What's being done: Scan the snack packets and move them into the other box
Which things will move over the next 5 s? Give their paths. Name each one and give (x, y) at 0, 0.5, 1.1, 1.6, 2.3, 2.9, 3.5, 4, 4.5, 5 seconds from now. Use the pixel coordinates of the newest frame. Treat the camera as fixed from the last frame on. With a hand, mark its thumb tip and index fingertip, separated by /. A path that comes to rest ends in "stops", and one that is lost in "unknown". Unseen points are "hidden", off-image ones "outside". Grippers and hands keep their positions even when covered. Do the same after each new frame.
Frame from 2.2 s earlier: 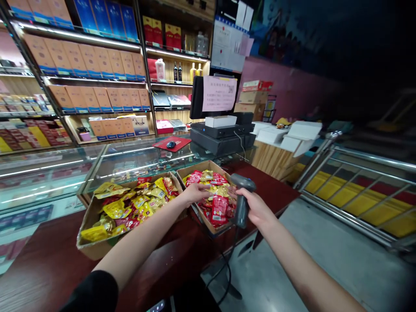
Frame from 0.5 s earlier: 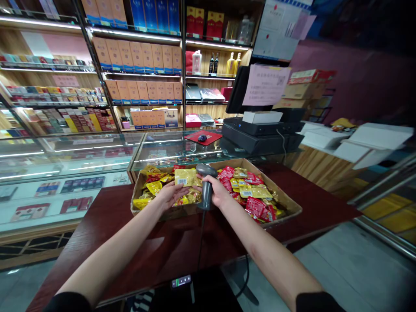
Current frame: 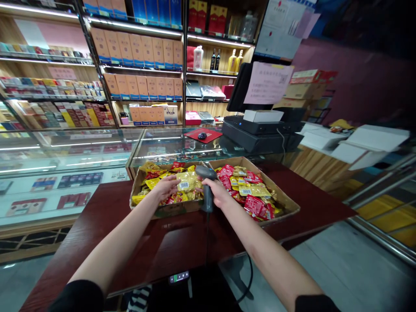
gray handheld barcode scanner: (207, 184) (207, 191) (190, 200) (194, 198) (261, 182) (248, 182) (199, 182) (196, 186) (193, 186) (189, 185)
large gold snack packet: (188, 181) (188, 176) (189, 175) (189, 175) (235, 175) (245, 184) (254, 192) stops
small yellow snack packet: hidden hidden hidden hidden hidden hidden (157, 180) (176, 166) (182, 162) (183, 163)
left hand: (183, 180)/(181, 178) (181, 174)/(177, 173) (180, 175)/(176, 173) (180, 175)/(177, 173) (229, 173)/(229, 170) (203, 170)/(202, 167) (162, 185)/(154, 176) (179, 168)/(177, 167) (181, 164)/(181, 163) (182, 163)/(182, 162)
right hand: (202, 182)/(202, 177) (196, 194)/(198, 190) (182, 205)/(185, 211) (186, 201)/(186, 203) (256, 176)/(254, 174) (241, 177)/(240, 177) (191, 180)/(192, 178) (188, 188)/(189, 191) (185, 189)/(188, 193) (180, 189)/(184, 193)

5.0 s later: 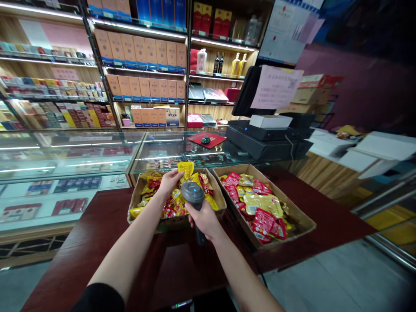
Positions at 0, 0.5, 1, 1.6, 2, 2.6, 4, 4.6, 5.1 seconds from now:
gray handheld barcode scanner: (194, 199) (193, 198) (192, 196) (209, 186) (265, 174) hidden (205, 192) (205, 198) (196, 216)
small yellow snack packet: (186, 170) (186, 169) (186, 170) (189, 175) (238, 169) (268, 184) stops
left hand: (185, 173)/(186, 170) (184, 172)/(185, 168) (184, 172)/(185, 169) (190, 177)/(191, 173) (243, 169)/(242, 166) (220, 171)/(216, 167) (179, 197)/(185, 193) (187, 187)/(186, 184) (186, 186)/(184, 183)
right hand: (184, 203)/(188, 208) (184, 202)/(188, 206) (184, 199)/(187, 202) (200, 185)/(201, 182) (257, 166)/(258, 168) unknown

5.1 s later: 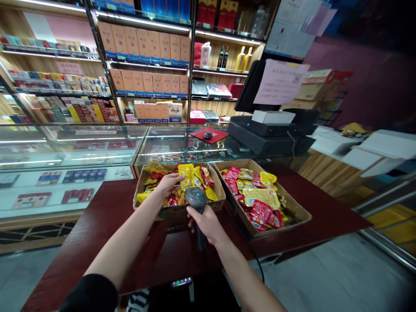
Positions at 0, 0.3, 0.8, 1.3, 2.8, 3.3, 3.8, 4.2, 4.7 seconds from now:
gray handheld barcode scanner: (196, 204) (195, 204) (202, 198) (225, 187) (196, 185) (190, 183) (190, 179) (200, 189) (197, 192)
small yellow snack packet: (187, 174) (186, 175) (186, 175) (204, 177) (248, 191) stops
left hand: (187, 177)/(186, 175) (187, 177)/(186, 175) (187, 177)/(186, 175) (206, 179)/(205, 177) (177, 179)/(172, 175) (176, 179)/(171, 175) unknown
right hand: (186, 207)/(189, 212) (185, 207)/(188, 214) (192, 198)/(193, 196) (218, 182)/(219, 179) (190, 179)/(190, 182) (183, 180)/(186, 181) (183, 177)/(185, 177) (190, 187)/(189, 185) (189, 191)/(190, 188)

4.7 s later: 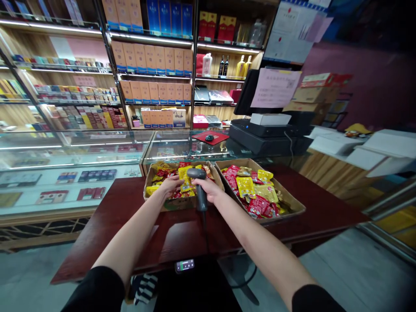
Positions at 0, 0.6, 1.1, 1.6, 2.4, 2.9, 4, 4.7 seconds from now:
gray handheld barcode scanner: (199, 185) (192, 206) (193, 203) (204, 186) (274, 168) (213, 176) (204, 179) (197, 194)
small yellow snack packet: (185, 176) (185, 175) (184, 173) (186, 175) (251, 174) stops
left hand: (186, 182)/(185, 177) (185, 179)/(185, 175) (184, 179)/(184, 175) (187, 179)/(187, 175) (251, 170)/(248, 168) (195, 180)/(195, 177) (188, 172)/(187, 172) (189, 176)/(188, 175)
right hand: (192, 184)/(193, 181) (183, 210)/(185, 213) (183, 207)/(186, 212) (196, 185)/(195, 182) (267, 164)/(268, 164) (206, 172)/(206, 170) (198, 180)/(196, 177) (189, 196)/(190, 198)

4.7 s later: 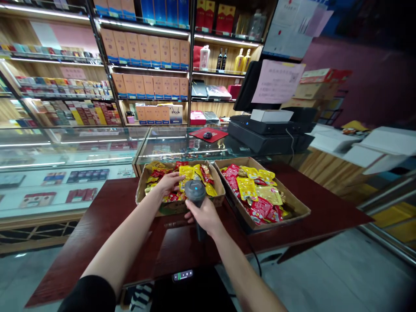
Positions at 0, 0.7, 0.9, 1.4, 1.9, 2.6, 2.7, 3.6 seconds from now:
gray handheld barcode scanner: (196, 198) (191, 206) (192, 206) (193, 206) (220, 177) (295, 191) (281, 189) (196, 183)
small yellow snack packet: (187, 174) (185, 174) (185, 173) (185, 174) (199, 172) (262, 178) (258, 213) (258, 213)
left hand: (187, 177)/(185, 175) (185, 176)/(184, 173) (186, 176)/(183, 173) (185, 175)/(184, 173) (201, 173)/(198, 171) (256, 177)/(250, 179) (242, 174)/(236, 176) (183, 190)/(179, 190)
right hand: (186, 200)/(188, 202) (182, 210)/(185, 218) (182, 211)/(186, 220) (183, 210)/(185, 219) (212, 176)/(211, 172) (285, 188)/(281, 181) (272, 185)/(268, 179) (187, 183)/(189, 181)

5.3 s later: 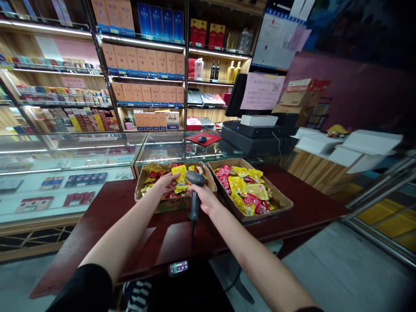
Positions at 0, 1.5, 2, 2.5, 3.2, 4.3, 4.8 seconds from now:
gray handheld barcode scanner: (196, 189) (192, 203) (220, 172) (210, 175) (199, 180) (202, 175) (203, 176)
small yellow snack packet: (180, 174) (180, 175) (203, 170) (237, 184) stops
large gold snack packet: hidden hidden hidden (190, 191) (190, 191) (184, 178) (184, 180)
left hand: (183, 173)/(180, 174) (181, 175)/(180, 173) (202, 168)/(203, 165) (227, 158)/(227, 159) (187, 186)/(183, 187) (184, 177)/(183, 170) (182, 174)/(182, 173)
right hand: (189, 188)/(190, 186) (181, 204)/(182, 203) (214, 169)/(212, 168) unknown

